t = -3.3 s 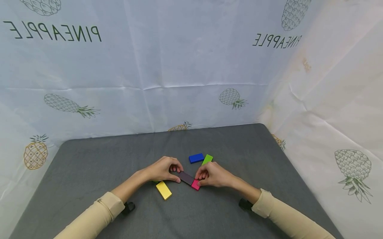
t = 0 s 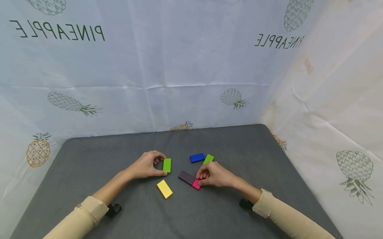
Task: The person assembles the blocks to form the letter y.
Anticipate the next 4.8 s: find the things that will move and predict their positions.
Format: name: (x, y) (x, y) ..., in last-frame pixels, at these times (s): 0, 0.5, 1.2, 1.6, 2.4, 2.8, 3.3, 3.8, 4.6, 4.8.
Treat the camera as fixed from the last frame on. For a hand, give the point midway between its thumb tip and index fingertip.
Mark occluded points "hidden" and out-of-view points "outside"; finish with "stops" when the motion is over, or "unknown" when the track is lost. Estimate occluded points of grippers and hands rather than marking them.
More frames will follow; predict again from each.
lime green block: (167, 166) (169, 164) (170, 165) (173, 166) (174, 166) stops

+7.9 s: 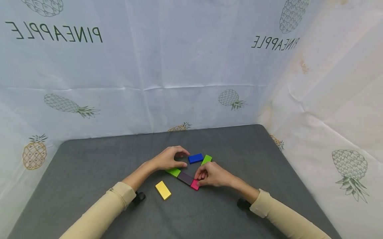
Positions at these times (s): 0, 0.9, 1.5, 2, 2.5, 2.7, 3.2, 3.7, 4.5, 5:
blue block: (196, 159) (195, 158) (194, 160) (191, 161) (180, 168) (178, 177) (181, 192) (183, 195) stops
left hand: (187, 162) (198, 161) (196, 162) (192, 163) (181, 171) (179, 180) (183, 195) (185, 199) (182, 203) (179, 203)

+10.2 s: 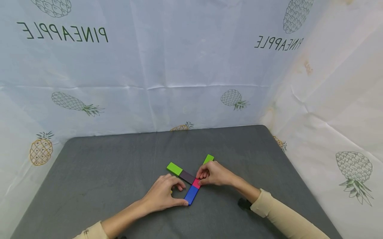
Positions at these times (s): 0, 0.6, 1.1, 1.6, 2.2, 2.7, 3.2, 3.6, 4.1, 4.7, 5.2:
yellow block: (171, 193) (171, 193) (163, 188) (163, 188) (166, 195) (173, 211) (177, 216) stops
left hand: (186, 200) (170, 189) (164, 192) (164, 192) (167, 199) (174, 214) (178, 219) stops

